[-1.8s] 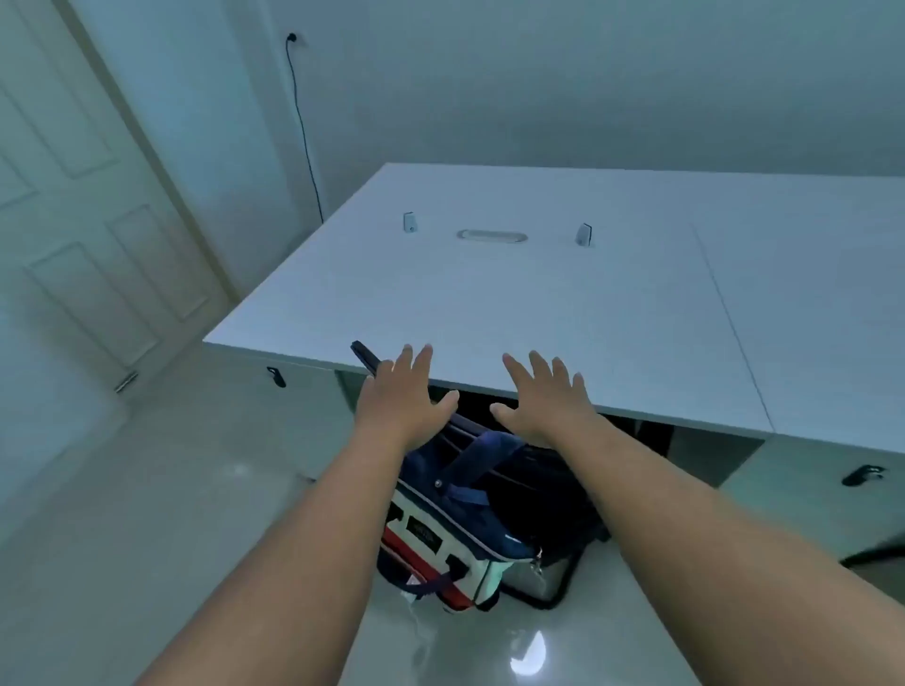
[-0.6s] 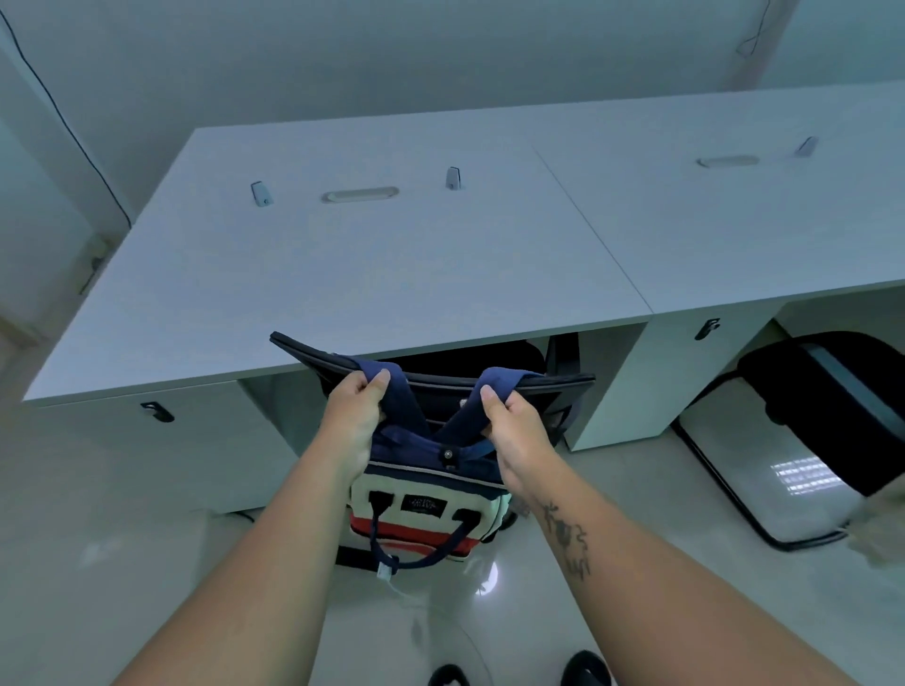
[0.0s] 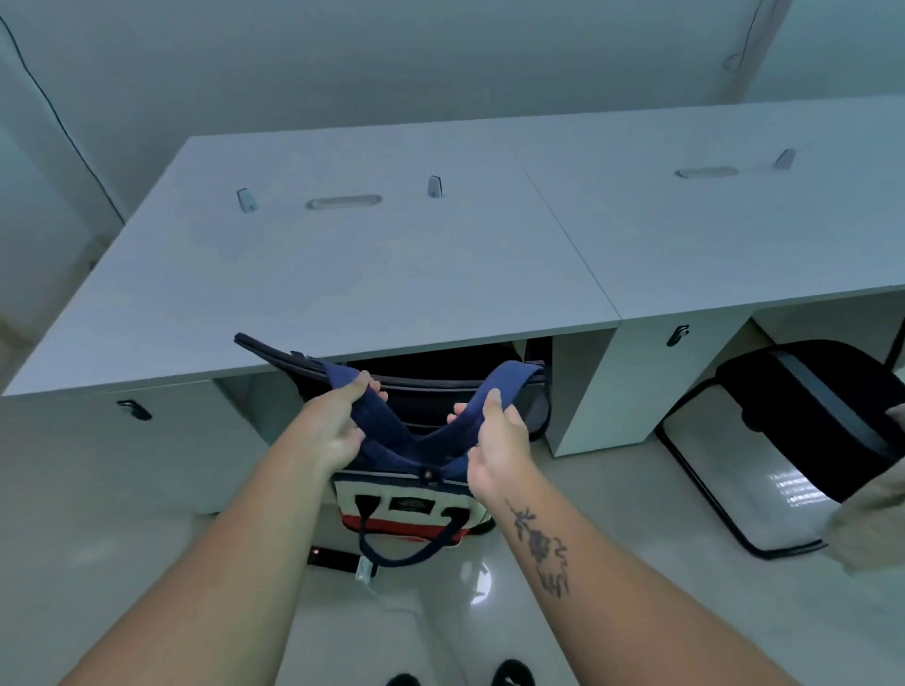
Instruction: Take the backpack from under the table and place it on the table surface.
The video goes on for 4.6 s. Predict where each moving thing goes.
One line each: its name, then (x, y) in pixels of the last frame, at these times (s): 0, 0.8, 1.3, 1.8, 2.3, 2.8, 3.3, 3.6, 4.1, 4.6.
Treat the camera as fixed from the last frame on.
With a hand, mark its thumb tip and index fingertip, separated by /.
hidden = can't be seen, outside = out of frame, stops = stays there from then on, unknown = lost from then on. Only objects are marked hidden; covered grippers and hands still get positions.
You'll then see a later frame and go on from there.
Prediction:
red, cream and navy backpack: (413, 498) (373, 493) (251, 481) (179, 526) (446, 581) (796, 679) (836, 419) (801, 210) (727, 133) (679, 132)
left hand: (373, 376)/(380, 385) (365, 333)/(370, 343) (221, 309)/(233, 322) (176, 364)/(187, 378) (436, 422)/(446, 443) (784, 460)/(811, 490) (833, 182)/(856, 204) (775, 2)/(799, 9) outside outside
right hand: (495, 396)/(485, 396) (534, 392)/(531, 390) (353, 323)/(335, 338) (329, 384)/(328, 389) (582, 463)/(557, 468) outside outside outside outside outside

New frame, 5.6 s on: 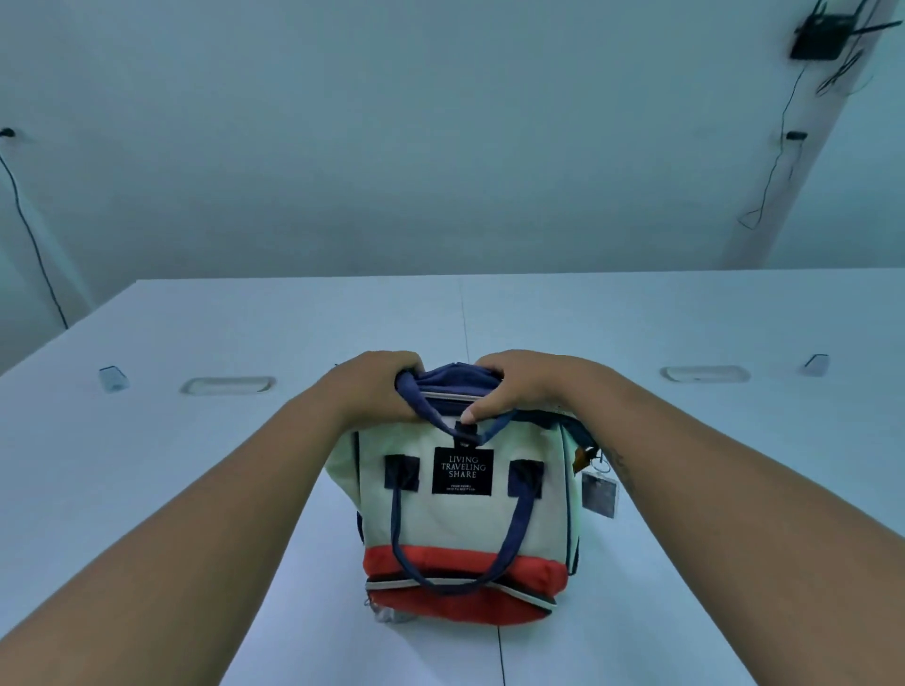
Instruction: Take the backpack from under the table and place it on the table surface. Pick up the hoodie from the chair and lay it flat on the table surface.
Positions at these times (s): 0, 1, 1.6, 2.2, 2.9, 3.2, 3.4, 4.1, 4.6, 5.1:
red, cream and navy backpack: (464, 502) (452, 499) (458, 498) (459, 481) (452, 485) (433, 482) (440, 480) (424, 468) (424, 451) (431, 429)
left hand: (435, 416)/(421, 391) (373, 377)/(367, 392) (395, 361)/(389, 396) (401, 362)/(367, 377) (410, 432)/(387, 454) (387, 423)/(351, 430) (420, 430)/(396, 417) (391, 425)/(375, 411) (404, 410)/(387, 394) (498, 387)/(489, 357)
right hand: (459, 419)/(475, 402) (535, 390)/(536, 402) (528, 361)/(536, 386) (504, 394)/(514, 374) (486, 423)/(498, 402) (463, 417)/(477, 400) (477, 431)/(487, 407) (452, 415)/(461, 401) (460, 408)/(474, 390) (590, 400)/(604, 371)

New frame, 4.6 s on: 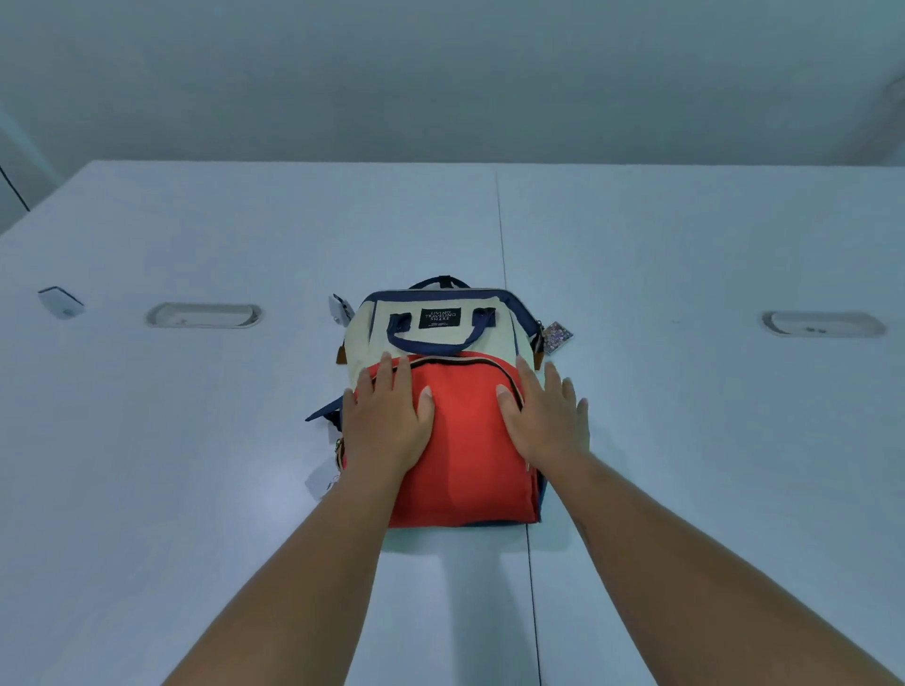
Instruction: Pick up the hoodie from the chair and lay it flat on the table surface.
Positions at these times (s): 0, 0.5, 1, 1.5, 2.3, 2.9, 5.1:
red, cream and navy backpack: (447, 405) (493, 474) stops
left hand: (425, 385)/(401, 355) (568, 369)/(554, 316) outside outside unknown
right hand: (503, 385)/(523, 354) (713, 401)/(738, 353) outside unknown

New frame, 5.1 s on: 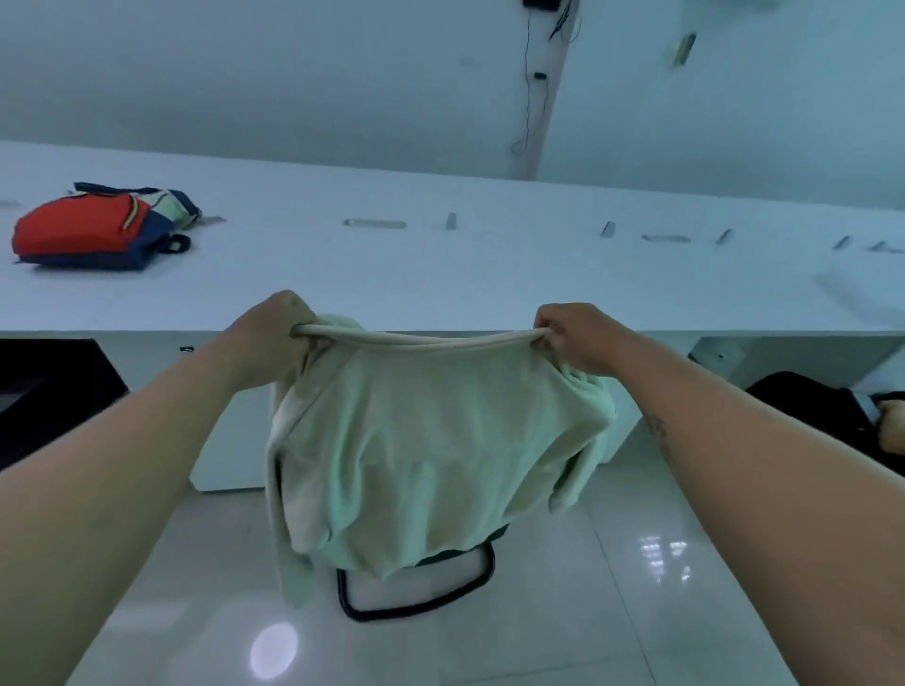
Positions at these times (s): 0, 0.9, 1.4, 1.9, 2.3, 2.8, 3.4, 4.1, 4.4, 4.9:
beige zip hoodie: (431, 441) (318, 574) outside outside (47, 282) (138, 184) (214, 168) (259, 244) (257, 251) (249, 239)
right hand: (543, 335)/(541, 343) (414, 250)/(420, 270) outside outside (133, 102)/(157, 112) (218, 67)/(229, 74) (273, 75)/(281, 78) (294, 262)/(312, 252) (285, 261)/(304, 248) (294, 273)/(317, 262)

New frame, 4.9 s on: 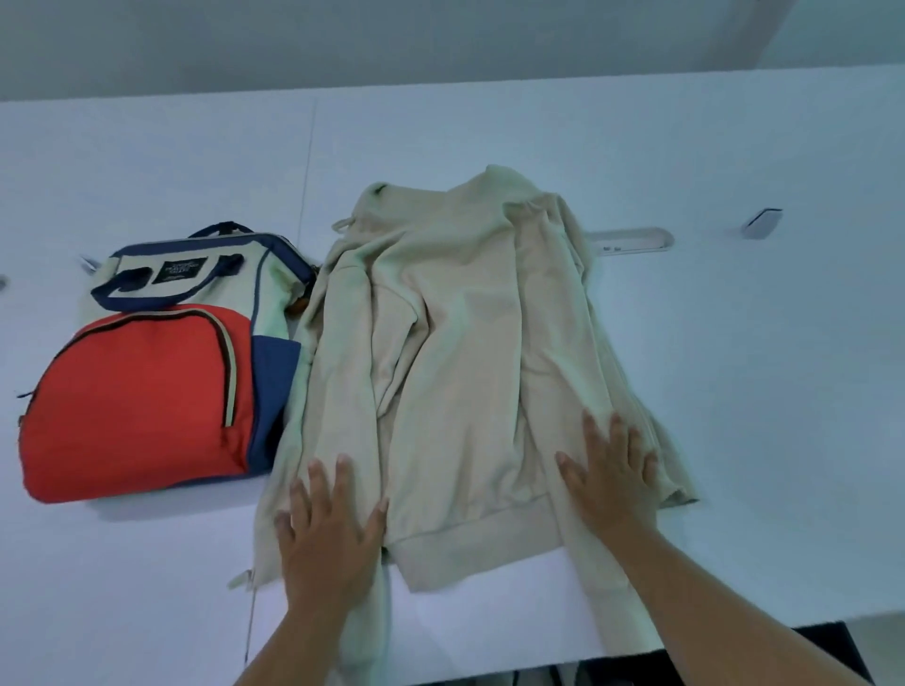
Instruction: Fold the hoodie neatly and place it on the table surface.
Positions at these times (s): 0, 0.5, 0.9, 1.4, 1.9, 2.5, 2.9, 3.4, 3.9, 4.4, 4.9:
beige zip hoodie: (460, 385) (452, 394) (446, 400) (449, 401) (471, 385) (468, 386) (460, 396) (415, 403) (435, 412) (463, 422) (518, 411)
left hand: (379, 502)/(340, 461) (347, 558)/(296, 521) (333, 591)/(305, 607) (366, 541)/(381, 546) (465, 490)/(425, 440) (353, 519)/(295, 513) (322, 523)/(262, 542) (258, 565)/(241, 578) (273, 576)/(274, 580) (268, 561)/(267, 580) (654, 487)/(641, 472)
right hand: (562, 458)/(591, 416) (604, 469)/(600, 475) (430, 516)/(426, 486) (543, 516)/(536, 472) (615, 485)/(636, 440) (626, 513)/(660, 488) (651, 482)/(645, 491) (380, 549)/(389, 551) (509, 553)/(496, 505) (545, 511)/(576, 453) (679, 524)/(707, 496)

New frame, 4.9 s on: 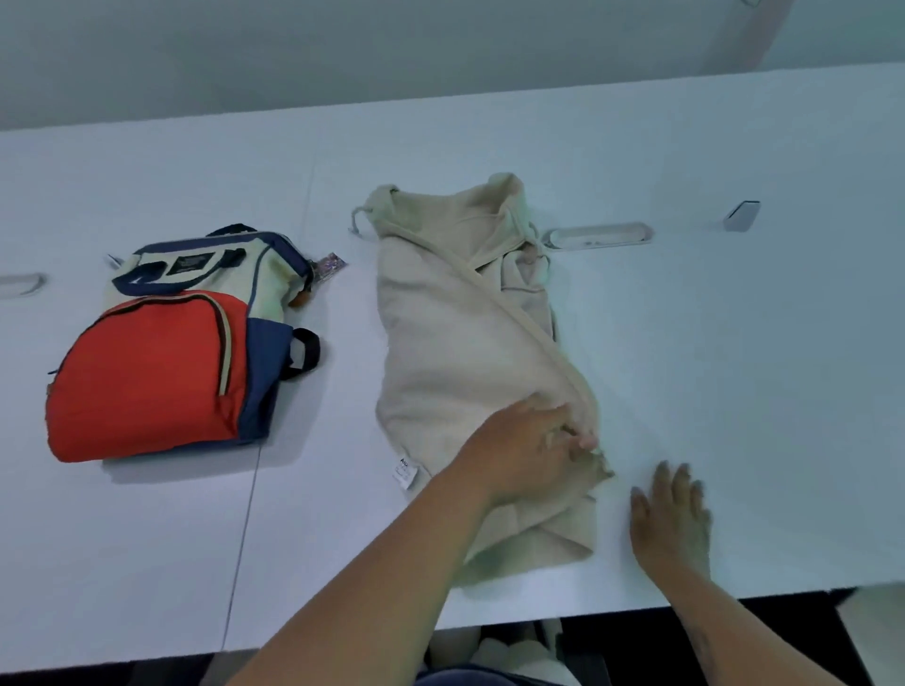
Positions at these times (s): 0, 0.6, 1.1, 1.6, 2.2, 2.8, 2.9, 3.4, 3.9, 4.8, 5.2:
beige zip hoodie: (474, 371) (475, 377) (466, 388) (463, 361) (437, 397) (433, 406) (435, 405) (437, 384) (443, 390) (433, 368) (443, 382)
left hand: (589, 434)/(585, 425) (382, 505)/(429, 440) (375, 510)/(414, 467) (375, 443)/(401, 438) (366, 347)/(351, 367) (401, 408)/(381, 382) (399, 410)/(376, 382) (413, 383)/(392, 352) (383, 271)/(353, 275) (353, 372)/(364, 355) (378, 355)/(375, 329)
right hand: (641, 491)/(671, 467) (596, 465)/(542, 412) (588, 510)/(532, 466) (568, 448)/(541, 440) (503, 340)/(509, 359) (472, 409)/(483, 375) (472, 414)/(488, 382) (473, 367)/(495, 331) (512, 278)/(532, 280) (523, 355)/(516, 351) (509, 298)/(524, 296)

